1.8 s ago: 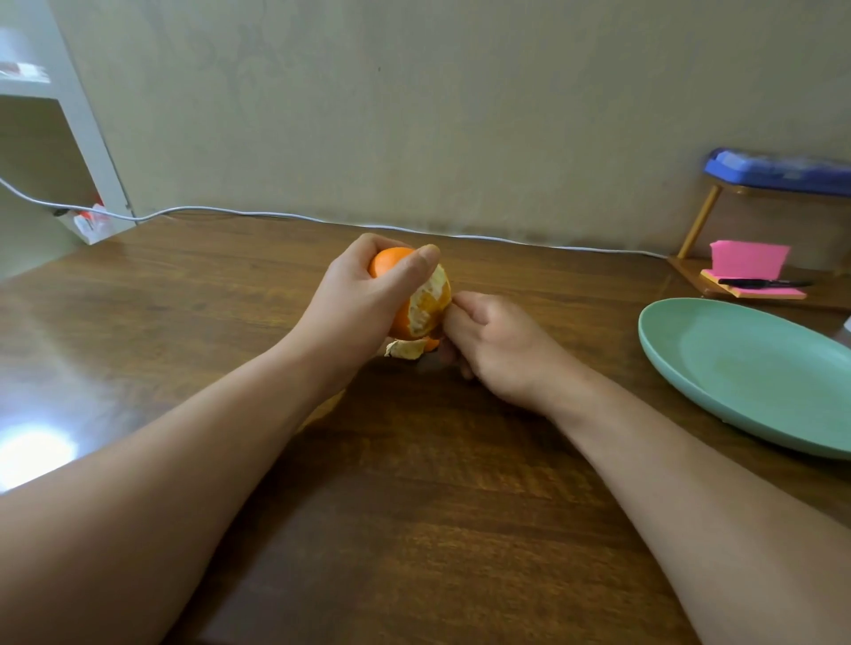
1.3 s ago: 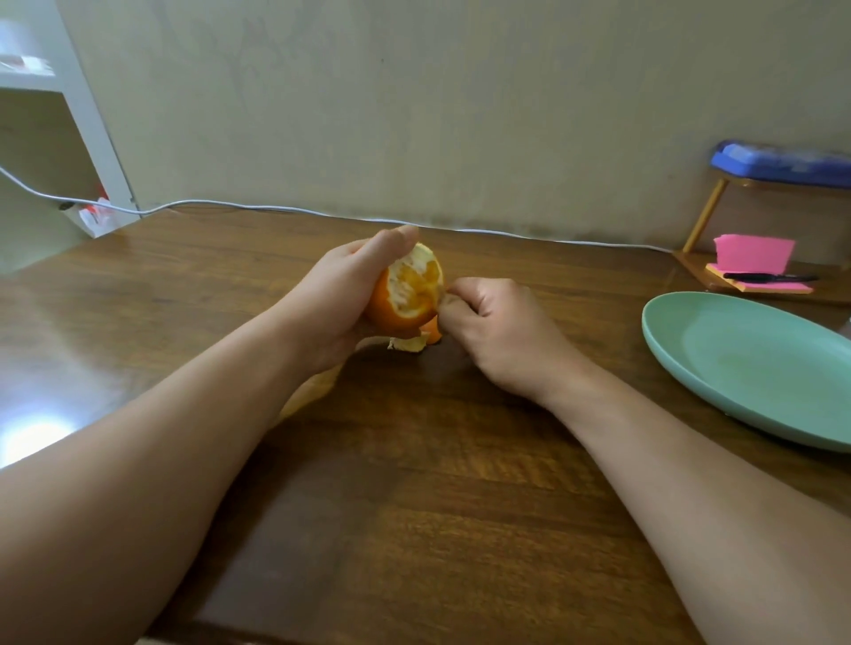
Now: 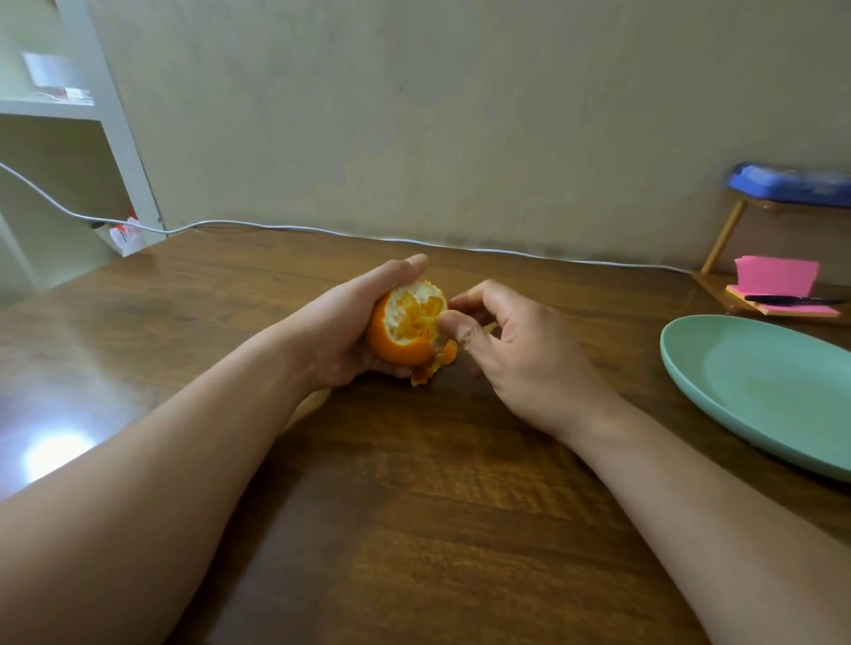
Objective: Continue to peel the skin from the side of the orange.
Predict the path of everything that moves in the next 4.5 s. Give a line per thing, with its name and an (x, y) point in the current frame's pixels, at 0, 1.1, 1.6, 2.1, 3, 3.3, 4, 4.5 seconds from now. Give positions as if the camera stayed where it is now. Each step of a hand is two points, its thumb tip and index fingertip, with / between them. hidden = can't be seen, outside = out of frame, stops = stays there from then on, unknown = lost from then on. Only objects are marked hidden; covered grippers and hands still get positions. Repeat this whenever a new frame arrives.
partly peeled orange: (407, 323) (418, 338) (418, 333) (417, 335) (395, 293) (403, 293) (427, 309) (409, 295)
left hand: (427, 262)/(442, 313) (444, 285)/(438, 296) (441, 281)/(428, 296) (441, 284)/(432, 299) (392, 235)/(418, 273) (399, 245)/(419, 269) (430, 262)/(437, 282) (411, 247)/(428, 280)
right hand: (447, 315)/(446, 306) (443, 338)/(445, 334) (443, 325)/(445, 354) (445, 332)/(443, 360) (442, 338)/(421, 318) (452, 310)/(448, 314) (448, 330)/(444, 348) (442, 312)/(433, 334)

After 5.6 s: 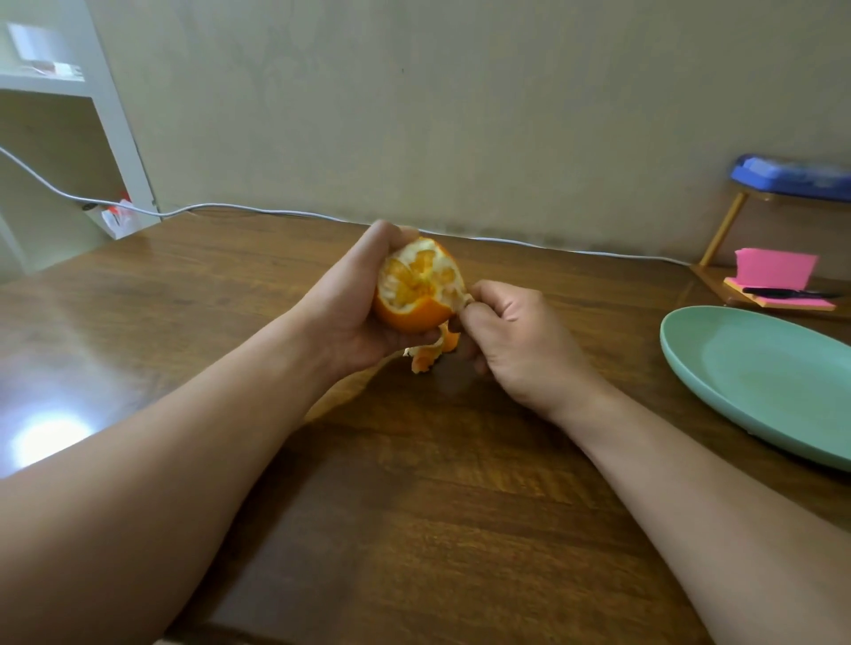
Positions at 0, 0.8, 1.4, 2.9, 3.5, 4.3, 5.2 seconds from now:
partly peeled orange: (418, 285) (401, 278) (434, 287) (435, 277) (438, 281) (426, 296) (409, 297)
left hand: (418, 236)/(439, 267) (390, 239)/(411, 256) (424, 238)/(447, 260) (406, 223)/(439, 252) (411, 228)/(437, 252) (438, 241)/(442, 272) (426, 239)/(453, 283)
right hand: (465, 309)/(462, 338) (440, 311)/(443, 305) (459, 301)/(462, 327) (474, 284)/(475, 322) (458, 294)/(471, 322) (456, 300)/(458, 307) (470, 310)/(466, 339)

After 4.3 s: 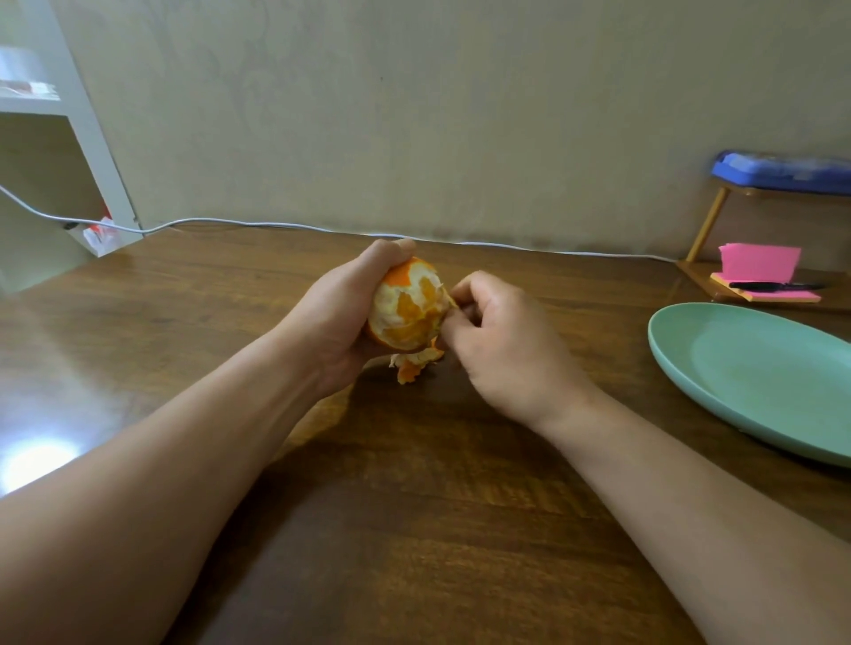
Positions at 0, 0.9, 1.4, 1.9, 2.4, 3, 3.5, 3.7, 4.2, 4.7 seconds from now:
partly peeled orange: (408, 305) (391, 307) (341, 285) (372, 284) (399, 289) (410, 283) (415, 274) (409, 288) (415, 303) (415, 302)
strip of orange peel: hidden (450, 316) (464, 306) (449, 354) stops
left hand: (418, 249)/(424, 280) (405, 247)/(435, 291) (363, 220)/(409, 275) (369, 227)/(394, 261) (395, 232)/(415, 267) (399, 225)/(426, 263) (386, 221)/(426, 258) (397, 229)/(429, 270) (408, 258)/(428, 265) (411, 252)/(432, 263)
right hand: (439, 307)/(441, 315) (454, 317)/(450, 347) (461, 323)/(440, 326) (430, 309)/(435, 301) (431, 308)/(425, 330) (442, 304)/(435, 334) (466, 290)/(459, 317) (447, 299)/(457, 321) (440, 320)/(439, 344) (442, 311)/(444, 338)

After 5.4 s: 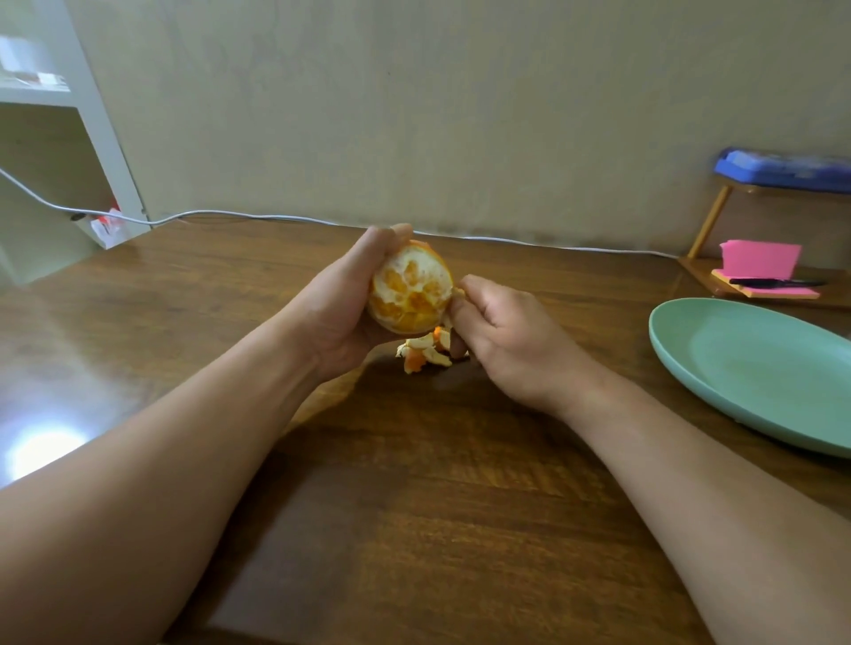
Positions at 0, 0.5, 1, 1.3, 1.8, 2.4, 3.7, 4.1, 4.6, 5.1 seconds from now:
partly peeled orange: (410, 289) (413, 286) (359, 268) (380, 279) (406, 289) (412, 301) (411, 306) (403, 310) (362, 311) (389, 308)
piece of orange peel: hidden (466, 290) (488, 290) (452, 334) (459, 339) stops
piece of orange peel: hidden hidden hidden hidden hidden hidden hidden (457, 299) (494, 287) (440, 352)
left hand: (412, 228)/(432, 259) (419, 222)/(431, 254) (352, 210)/(390, 250) (372, 223)/(406, 261) (407, 230)/(434, 279) (421, 244)/(442, 294) (422, 250)/(440, 302) (416, 256)/(432, 304) (382, 256)/(415, 312) (390, 262)/(414, 297)
right hand: (447, 294)/(454, 328) (449, 295)/(473, 328) (483, 287)/(479, 318) (463, 328)/(435, 292) (455, 296)/(446, 287) (448, 300)/(447, 311) (453, 308)/(472, 334) (455, 308)/(468, 344) (498, 291)/(500, 312) (458, 292)/(440, 279)

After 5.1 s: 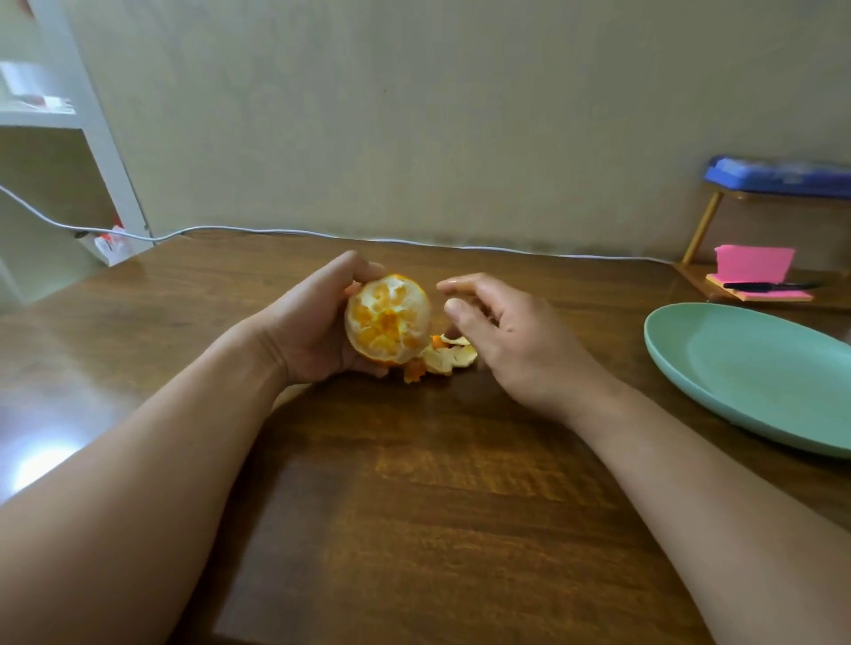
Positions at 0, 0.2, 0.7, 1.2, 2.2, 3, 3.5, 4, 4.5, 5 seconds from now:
partly peeled orange: (388, 319) (399, 318) (406, 321) (411, 328) (407, 327) (385, 290) (391, 269) (412, 290) (410, 297) (408, 305)
left hand: (388, 274)/(413, 308) (404, 249)/(430, 311) (421, 258)/(444, 316) (426, 266)/(445, 319) (420, 265)/(445, 318) (376, 234)/(413, 279) (363, 226)/(408, 255) (389, 252)/(435, 278) (392, 249)/(432, 279) (396, 265)/(430, 285)
right hand: (455, 302)/(438, 290) (456, 309)/(441, 308) (450, 321)/(438, 308) (453, 322)/(446, 314) (451, 311)/(445, 324) (443, 328)/(424, 326) (422, 312)/(428, 325) (450, 303)/(453, 290) (452, 304)/(451, 298) (446, 316)/(444, 297)

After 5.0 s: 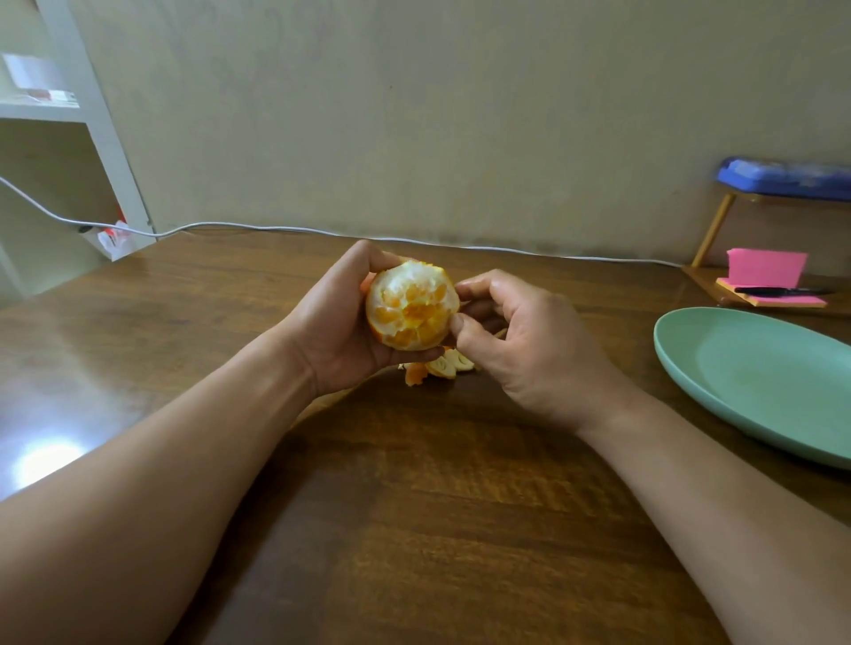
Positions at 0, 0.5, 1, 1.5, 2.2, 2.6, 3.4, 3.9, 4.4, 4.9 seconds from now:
partly peeled orange: (412, 306) (422, 297) (423, 307) (421, 306) (423, 304) (420, 322) (421, 312) (411, 287) (375, 278) (412, 287)
piece of orange peel: hidden hidden hidden hidden hidden hidden (469, 298) (474, 281) (447, 351) (445, 389)
left hand: (400, 264)/(435, 285) (410, 245)/(442, 274) (420, 250)/(443, 273) (419, 251)/(443, 272) (417, 247)/(449, 272) (439, 267)/(456, 299) (426, 254)/(448, 282) (397, 231)/(424, 260) (358, 223)/(385, 247) (395, 255)/(436, 267)
right hand: (451, 317)/(450, 298) (459, 300)/(456, 287) (449, 313)/(447, 293) (453, 309)/(446, 295) (473, 294)/(473, 307) (453, 317)/(454, 321) (461, 309)/(468, 307) (479, 292)/(475, 278) (452, 327)/(434, 338) (478, 283)/(464, 273)

